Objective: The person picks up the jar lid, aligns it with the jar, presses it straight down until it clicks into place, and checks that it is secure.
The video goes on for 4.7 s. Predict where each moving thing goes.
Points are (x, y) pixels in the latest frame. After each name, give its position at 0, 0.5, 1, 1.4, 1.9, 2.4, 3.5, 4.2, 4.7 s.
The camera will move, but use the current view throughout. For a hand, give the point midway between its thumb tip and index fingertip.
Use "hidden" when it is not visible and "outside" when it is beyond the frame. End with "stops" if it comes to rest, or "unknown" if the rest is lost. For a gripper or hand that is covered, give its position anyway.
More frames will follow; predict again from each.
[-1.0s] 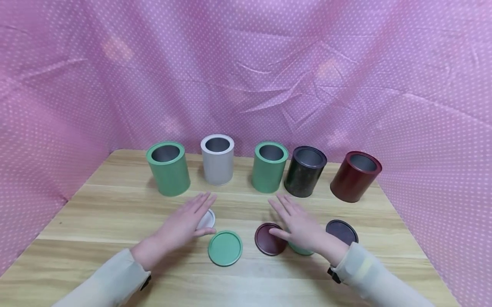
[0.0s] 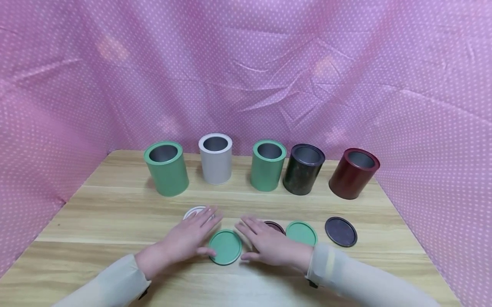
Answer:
green round lid: (225, 247) (225, 247) (225, 247) (225, 247) (225, 247) (227, 248) (226, 244) (219, 234) (213, 222)
left hand: (216, 234) (218, 241) (219, 247) (217, 246) (217, 246) (217, 245) (216, 242) (209, 232) (203, 220)
right hand: (234, 240) (232, 244) (233, 246) (233, 246) (232, 245) (232, 245) (231, 241) (226, 230) (220, 218)

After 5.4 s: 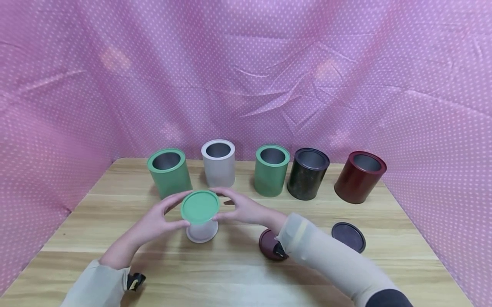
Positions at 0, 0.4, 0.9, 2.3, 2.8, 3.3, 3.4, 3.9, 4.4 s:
green round lid: (201, 206) (191, 192) (181, 180) (166, 157) (163, 154) (166, 156) (166, 157) stops
left hand: (189, 206) (180, 193) (170, 182) (154, 157) (151, 154) (153, 156) stops
right hand: (207, 203) (198, 188) (188, 177) (173, 157) (170, 152) (172, 154) (173, 154) (172, 158) (171, 158)

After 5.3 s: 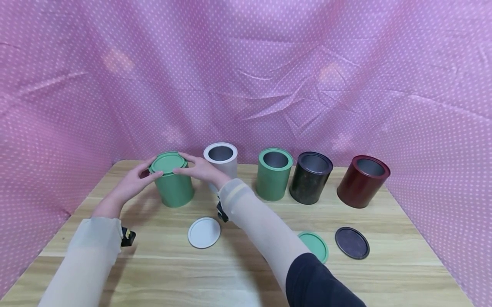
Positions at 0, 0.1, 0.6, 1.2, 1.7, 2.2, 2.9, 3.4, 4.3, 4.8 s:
left hand: (156, 163) (156, 163) (156, 162) (157, 163) (157, 164) (157, 164) (157, 164) (153, 161) (152, 172) (155, 188)

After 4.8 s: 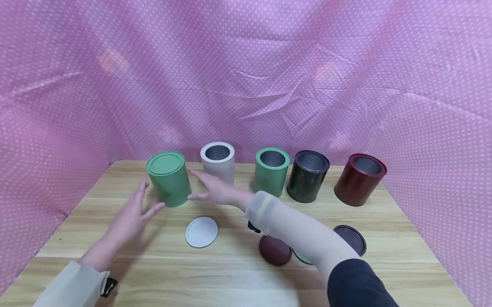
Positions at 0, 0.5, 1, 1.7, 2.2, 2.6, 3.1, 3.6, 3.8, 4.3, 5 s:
left hand: (151, 188) (169, 209) (183, 216) (193, 224) (193, 228) stops
right hand: (187, 182) (197, 201) (200, 210) (206, 223) (207, 227) unknown

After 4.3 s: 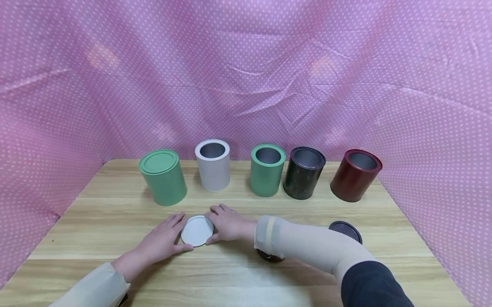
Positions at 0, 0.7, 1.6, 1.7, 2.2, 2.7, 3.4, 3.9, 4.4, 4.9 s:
white round lid: (198, 231) (196, 229) (196, 221) (197, 219) (197, 215) (200, 206) (203, 187) (208, 175) (212, 158) (210, 145)
left hand: (187, 232) (188, 231) (189, 222) (189, 221) (189, 216) (190, 205) (192, 188) (198, 176) (201, 159) (201, 147)
right hand: (202, 228) (202, 226) (201, 220) (201, 219) (202, 213) (204, 203) (208, 185) (214, 171) (218, 155) (215, 144)

